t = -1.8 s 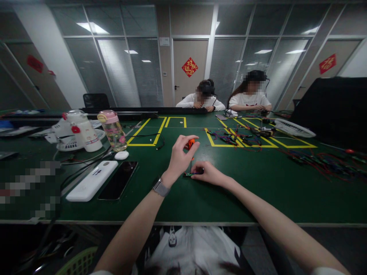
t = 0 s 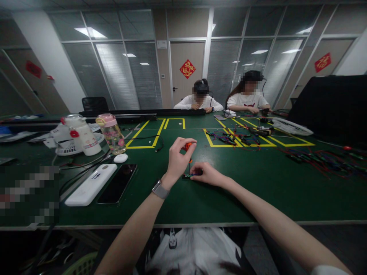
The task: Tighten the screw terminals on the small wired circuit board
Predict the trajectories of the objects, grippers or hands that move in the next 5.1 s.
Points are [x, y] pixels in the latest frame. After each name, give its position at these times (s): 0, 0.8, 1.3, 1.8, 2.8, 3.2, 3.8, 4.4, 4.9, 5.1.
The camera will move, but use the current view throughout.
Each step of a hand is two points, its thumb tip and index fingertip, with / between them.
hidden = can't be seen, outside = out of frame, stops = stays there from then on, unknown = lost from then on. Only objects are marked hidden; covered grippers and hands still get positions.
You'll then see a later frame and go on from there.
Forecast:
right hand: [191, 179]/[190, 176] [191, 179]/[191, 176] [191, 179]/[190, 176] [191, 179]/[191, 176] [191, 179]/[190, 176] [191, 179]/[190, 176] [190, 180]/[191, 176] [189, 157]/[190, 145] stops

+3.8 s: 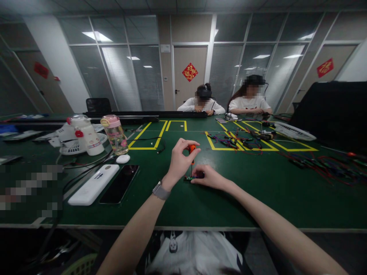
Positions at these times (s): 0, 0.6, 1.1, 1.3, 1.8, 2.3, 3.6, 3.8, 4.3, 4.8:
orange and black screwdriver: [192, 156] [194, 158] [196, 155] [195, 155] [194, 163] hidden hidden hidden [193, 165] [192, 165]
left hand: [198, 149]/[199, 145] [196, 148]/[201, 141] [198, 140]/[200, 142] [197, 146]/[197, 144] [194, 154]/[195, 155] [195, 157]/[196, 158] [191, 155]/[190, 160] [198, 152]/[189, 158] [199, 152]/[197, 154] [204, 147]/[194, 149]
right hand: [191, 182]/[192, 178] [191, 159]/[192, 148] [192, 158]/[195, 149] [190, 159]/[193, 150] [190, 161]/[191, 157] [192, 184]/[191, 178] [190, 167]/[189, 166] [190, 166]/[191, 167] [194, 164]/[193, 160] [192, 162]/[191, 163]

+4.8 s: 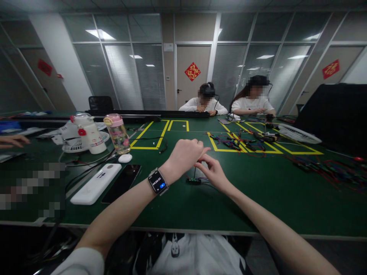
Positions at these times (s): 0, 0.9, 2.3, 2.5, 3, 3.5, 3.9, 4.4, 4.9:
orange and black screwdriver: [196, 166] [197, 157] [195, 168] [195, 169] [195, 170] [195, 171] [195, 171] [196, 169] [200, 157]
left hand: [208, 149]/[198, 150] [199, 152]/[205, 143] [202, 154]/[202, 147] [201, 154]/[203, 146] [204, 156]/[205, 149] [205, 156]/[206, 148] [203, 155]/[203, 150] [203, 155]/[205, 145] [202, 159]/[211, 152]

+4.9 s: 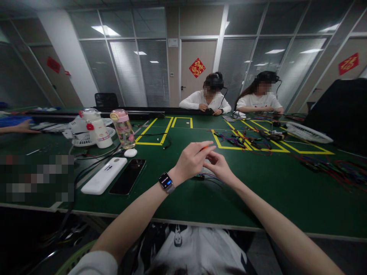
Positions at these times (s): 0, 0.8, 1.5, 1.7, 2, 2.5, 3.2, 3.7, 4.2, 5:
orange and black screwdriver: [204, 153] [199, 154] [200, 153] [201, 154] [202, 157] [201, 160] [201, 155] [201, 154] [200, 153] [197, 151]
left hand: [206, 154]/[215, 148] [200, 147]/[203, 138] [200, 147]/[205, 137] [205, 150]/[209, 141] [208, 152]/[209, 145] [208, 151]/[207, 143] [207, 150]/[206, 142] [207, 149]/[205, 143] [205, 147]/[207, 143] [197, 143]/[204, 137]
right hand: [199, 162]/[200, 158] [196, 177]/[197, 177] stops

